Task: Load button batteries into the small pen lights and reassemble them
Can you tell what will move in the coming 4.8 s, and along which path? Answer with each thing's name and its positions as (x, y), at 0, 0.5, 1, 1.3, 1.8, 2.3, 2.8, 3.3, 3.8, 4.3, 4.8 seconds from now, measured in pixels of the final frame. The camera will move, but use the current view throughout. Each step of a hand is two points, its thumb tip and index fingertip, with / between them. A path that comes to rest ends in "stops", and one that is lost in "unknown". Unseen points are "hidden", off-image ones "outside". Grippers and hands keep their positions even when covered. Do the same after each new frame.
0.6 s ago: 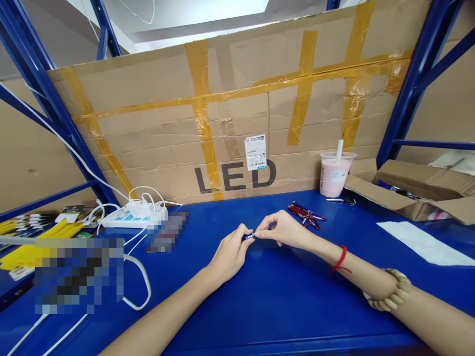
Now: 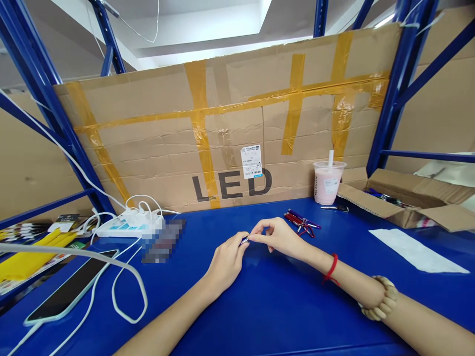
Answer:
blue pen light barrel: (244, 240) (238, 237) (231, 239) (231, 240) (233, 242) (233, 238) (243, 241) (244, 242) (249, 245) stops
left hand: (246, 242)/(252, 239) (241, 237)/(244, 238) (236, 235)/(235, 241) (238, 235)/(233, 243) (240, 240)/(236, 244) (238, 237)/(236, 243) (247, 242)/(247, 249) (248, 242)/(248, 249) (247, 245)/(253, 248) stops
right hand: (248, 236)/(251, 238) (275, 243)/(271, 240) (261, 244)/(259, 245) (257, 244)/(254, 235) (244, 249)/(245, 250) (245, 238)/(245, 234) (246, 235)/(244, 237) (243, 237)/(242, 228) (250, 245)/(256, 251) (251, 243)/(260, 256) (244, 243)/(256, 257)

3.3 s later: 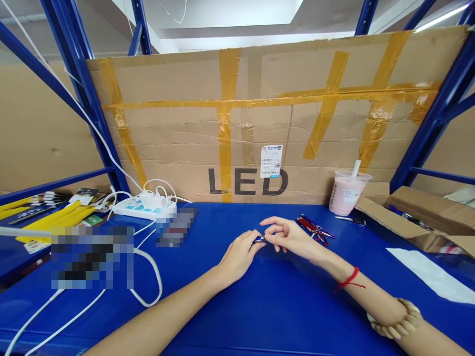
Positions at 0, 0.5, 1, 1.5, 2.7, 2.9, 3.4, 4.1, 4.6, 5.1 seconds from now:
left hand: (263, 241)/(262, 247) (263, 244)/(267, 247) (262, 244)/(265, 247) (261, 244)/(267, 244) (261, 245)/(260, 248) (260, 245)/(258, 249) (261, 242)/(270, 238) (256, 237)/(262, 235) (257, 238)/(263, 236) (259, 241)/(265, 243)
right hand: (262, 235)/(258, 226) (267, 244)/(270, 251) (267, 242)/(273, 255) (262, 241)/(270, 256) (264, 242)/(267, 245) (263, 244)/(267, 246) (261, 238)/(264, 245) (265, 240)/(259, 234) (267, 237)/(261, 233) (266, 240)/(262, 239)

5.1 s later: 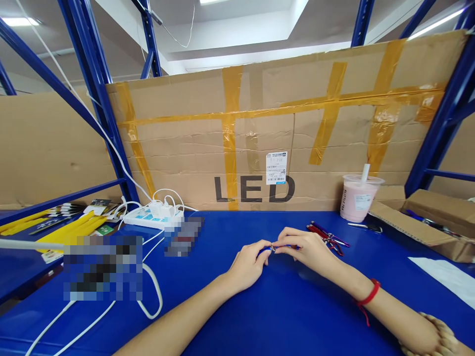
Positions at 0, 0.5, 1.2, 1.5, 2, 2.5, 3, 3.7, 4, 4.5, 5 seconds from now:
blue pen light barrel: (269, 249) (270, 249) (269, 249) (272, 250) (274, 255) (270, 252) (270, 248) (267, 244) (265, 243) (260, 240) (261, 247)
left hand: (269, 249)/(276, 252) (269, 249)/(277, 255) (271, 249)/(275, 254) (273, 252)/(275, 260) (276, 256)/(275, 260) (273, 254)/(273, 259) (273, 251)/(276, 253) (269, 246)/(273, 245) (268, 244)/(271, 243) (263, 241)/(265, 239) (269, 245)/(265, 248)
right hand: (276, 248)/(272, 247) (276, 251)/(277, 251) (275, 251)/(277, 251) (276, 250)/(277, 252) (276, 255)/(280, 262) (273, 252)/(283, 266) (272, 245)/(281, 262) (279, 237)/(279, 244) (288, 244)/(289, 242) (294, 250)/(293, 252) (273, 262)/(270, 262)

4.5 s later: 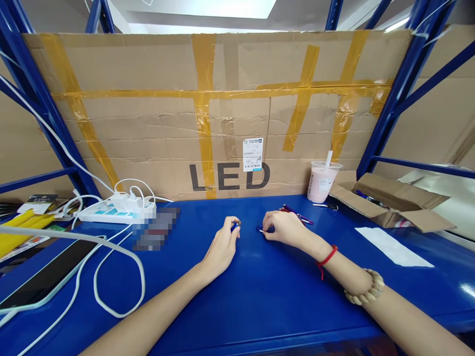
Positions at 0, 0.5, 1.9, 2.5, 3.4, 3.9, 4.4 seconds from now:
blue pen light cap section: (269, 229) (269, 229) (256, 233) (255, 234) (253, 234) (256, 221) (251, 230)
left hand: (238, 227)/(240, 225) (244, 230)/(239, 233) (243, 230)/(239, 237) (238, 231)/(237, 237) (239, 232)/(237, 237) (248, 231)/(242, 232) (250, 237)/(245, 236)
right hand: (267, 232)/(266, 234) (247, 245)/(244, 245) (246, 235)/(236, 225) (246, 234)/(236, 225) (244, 235)/(247, 242) (251, 223)/(246, 223) (246, 232)/(239, 230)

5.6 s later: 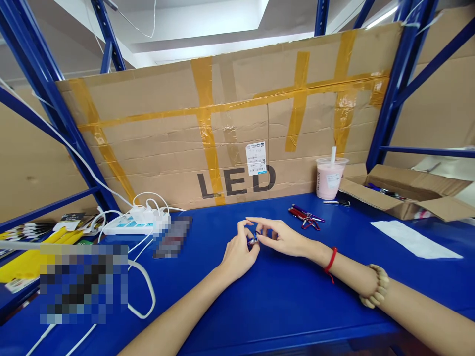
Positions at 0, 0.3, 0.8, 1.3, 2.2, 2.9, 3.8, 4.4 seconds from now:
blue pen light barrel: (251, 241) (253, 247) (256, 238) (256, 240) (279, 219) (285, 200) (280, 217) (257, 247)
bunch of red and purple pen lights: (306, 218) (306, 218) (306, 218) (306, 218) (306, 218) hidden (289, 215) (261, 243)
left hand: (255, 243)/(253, 227) (251, 248)/(249, 228) (255, 243)/(253, 233) (256, 241)/(256, 240) (252, 240)/(254, 228) (252, 242)/(254, 229) (252, 241)/(256, 228) (249, 233)/(253, 228)
right hand: (257, 237)/(245, 219) (254, 244)/(245, 238) (264, 241)/(271, 240) (264, 232)/(276, 235) (283, 221)/(288, 225) (290, 203)/(295, 207) (284, 220)/(283, 212) (255, 259)/(252, 250)

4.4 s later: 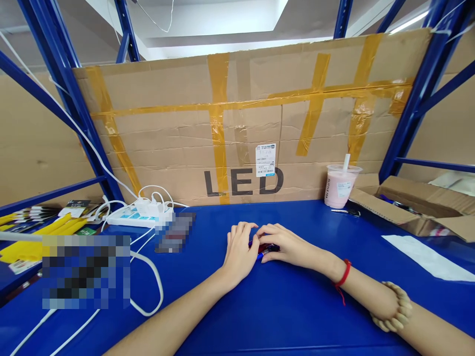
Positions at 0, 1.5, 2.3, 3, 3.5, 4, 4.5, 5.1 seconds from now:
blue pen light barrel: (263, 250) (264, 236) (267, 241) (270, 244) (253, 233) (238, 223) (245, 227) (253, 231)
bunch of red and purple pen lights: (267, 246) (221, 235) (225, 232) stops
left hand: (255, 236)/(259, 230) (255, 228)/(257, 230) (260, 231)/(257, 242) (265, 238)/(259, 246) (257, 228)/(254, 246) (247, 224)/(246, 225) (255, 226)/(249, 235) (259, 230)/(258, 242)
right hand: (261, 262)/(257, 253) (269, 233)/(258, 230) (264, 243)/(261, 243) (263, 251)/(256, 245) (266, 250)/(255, 225) (270, 251)/(266, 240) (269, 248)/(265, 242) (268, 241)/(266, 236)

